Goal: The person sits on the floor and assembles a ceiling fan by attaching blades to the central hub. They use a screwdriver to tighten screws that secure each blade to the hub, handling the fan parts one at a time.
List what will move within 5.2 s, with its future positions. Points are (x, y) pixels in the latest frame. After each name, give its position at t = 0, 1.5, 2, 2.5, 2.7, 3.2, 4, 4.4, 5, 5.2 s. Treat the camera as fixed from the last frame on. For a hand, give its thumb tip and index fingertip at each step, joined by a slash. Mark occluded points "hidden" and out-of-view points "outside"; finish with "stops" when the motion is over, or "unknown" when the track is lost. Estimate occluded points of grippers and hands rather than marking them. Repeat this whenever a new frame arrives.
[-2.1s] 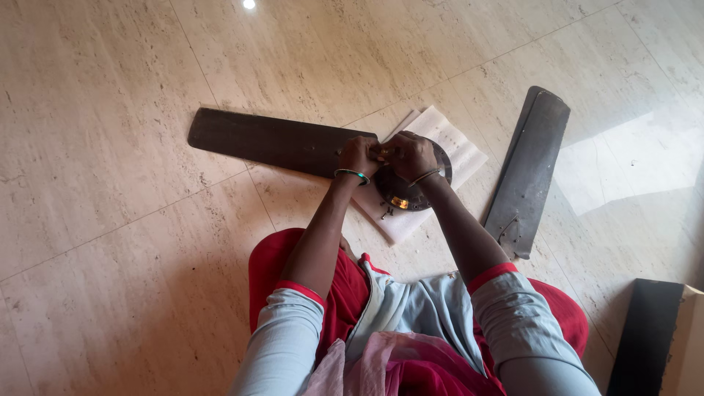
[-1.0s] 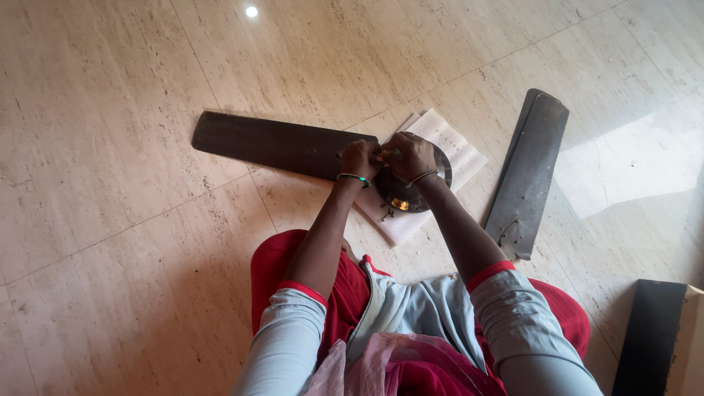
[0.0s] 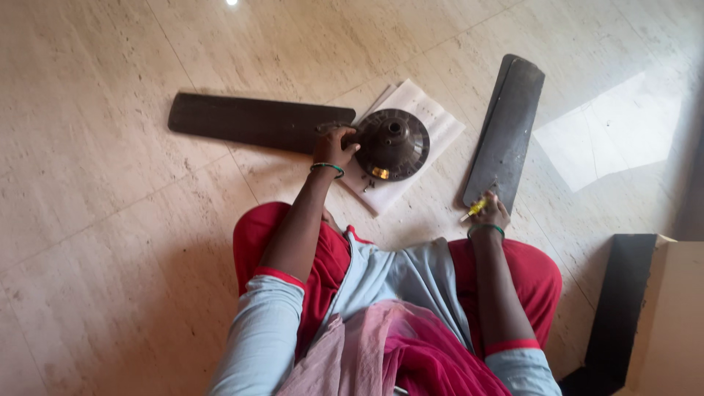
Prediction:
left hand: (358, 146)/(354, 130) (364, 202)/(358, 185) (378, 190)/(362, 155) (406, 187)/(399, 183) (400, 184)/(401, 179) (394, 183)/(398, 179) (371, 173)/(383, 182) (364, 170)/(376, 180) (396, 185)/(396, 188) (394, 180)/(395, 184)
right hand: (497, 192)/(490, 190) (478, 207)/(524, 195) (480, 206)/(519, 205) (487, 199)/(524, 205) (495, 198)/(518, 209) (495, 203)/(514, 211) (498, 200)/(516, 203) (496, 198)/(516, 204) (491, 203)/(511, 206) (479, 207)/(520, 206)

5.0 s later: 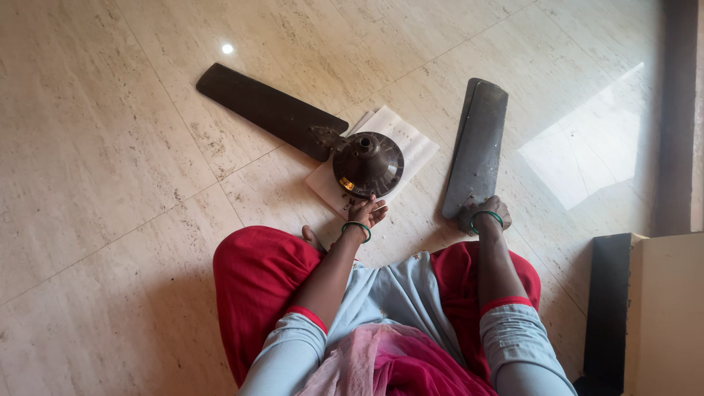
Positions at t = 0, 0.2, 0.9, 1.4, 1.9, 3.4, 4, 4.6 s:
dark brown fan blade: (477, 148) (477, 148) (477, 148) (477, 148) (477, 148) (478, 145) (478, 145) (493, 118)
left hand: (375, 195)/(376, 198) (373, 190)/(374, 195) (356, 187)/(357, 194) (374, 192)/(369, 196) (362, 191)/(356, 193) (366, 212)/(371, 206) (378, 196)/(345, 171) (357, 198)/(345, 161)
right hand: (467, 205)/(486, 207) (456, 210)/(495, 207) (457, 212)/(489, 210) (452, 212)/(496, 202) (458, 210)/(496, 204) (460, 209)/(502, 208) (486, 194)/(494, 193) (497, 183)/(500, 182)

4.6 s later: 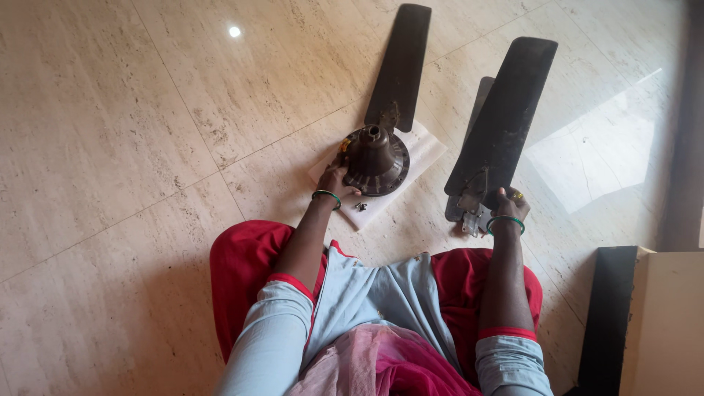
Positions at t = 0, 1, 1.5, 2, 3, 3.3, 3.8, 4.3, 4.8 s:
dark brown fan blade: (502, 121) (459, 100) (360, 109) (267, 152) (207, 129) (218, 132) (221, 138) (232, 131) (236, 132)
yellow-handled screwdriver: (515, 197) (505, 192) (462, 198) (468, 201) (448, 206) (442, 204) (439, 204) (435, 206) (433, 206)
left hand: (357, 194)/(346, 155) (345, 184)/(343, 152) (327, 198)/(326, 178) (272, 169)/(272, 167) (240, 149)/(244, 152) (239, 157)/(248, 161) (241, 163)/(258, 166) (248, 160)/(262, 164) (252, 157)/(268, 162)
right hand: (500, 188)/(503, 187) (486, 189)/(487, 183) (442, 200)/(440, 192) (452, 190)/(452, 187) (441, 201)/(439, 197) (436, 201)/(434, 196) (432, 202)/(431, 198) (429, 203)/(428, 200) (424, 206)/(425, 203)

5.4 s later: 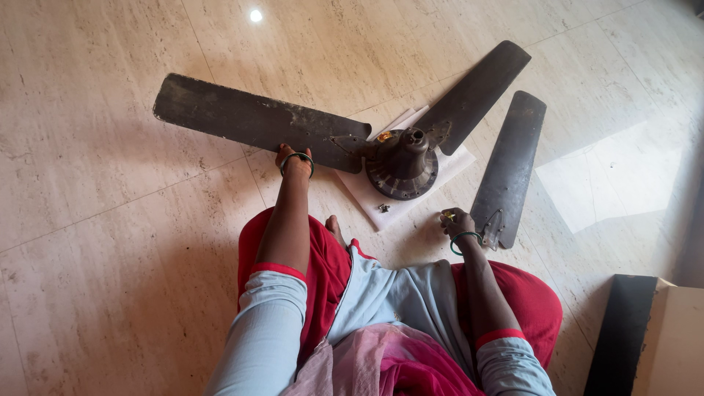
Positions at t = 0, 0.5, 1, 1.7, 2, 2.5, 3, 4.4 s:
yellow-handled screwdriver: (450, 217) (427, 217) (405, 226) (389, 220) (387, 220) (384, 221) (380, 226) (388, 214)
left hand: (281, 146)/(289, 149) (285, 144)/(288, 150) (295, 150)/(292, 151) (293, 149)/(297, 150) (295, 147)/(297, 150) (300, 146)/(297, 151) (303, 146)/(300, 151) (293, 153)/(287, 157)
right hand: (441, 216)/(443, 212) (415, 215)/(419, 211) (384, 223)/(379, 211) (383, 221)/(380, 215) (384, 222)/(380, 216) (382, 221)/(379, 216) (379, 228)/(375, 219) (383, 210)/(378, 207)

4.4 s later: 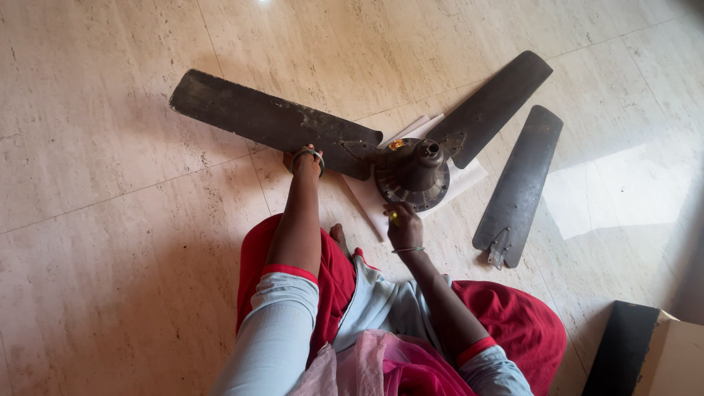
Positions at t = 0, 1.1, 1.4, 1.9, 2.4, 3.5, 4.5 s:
yellow-handled screwdriver: (394, 217) (385, 147) (384, 145) (385, 147) (385, 148) (423, 118) (403, 131)
left hand: (300, 148)/(293, 152) (310, 150)/(302, 149) (312, 149)/(299, 151) (311, 149)/(295, 153) (316, 149)/(296, 147) (313, 150)/(293, 152) (306, 150)/(291, 150)
right hand: (389, 213)/(384, 209) (395, 152)/(390, 145) (394, 150)/(392, 144) (395, 149)/(392, 145) (393, 155)/(393, 147) (424, 109)/(422, 103) (396, 133)/(403, 118)

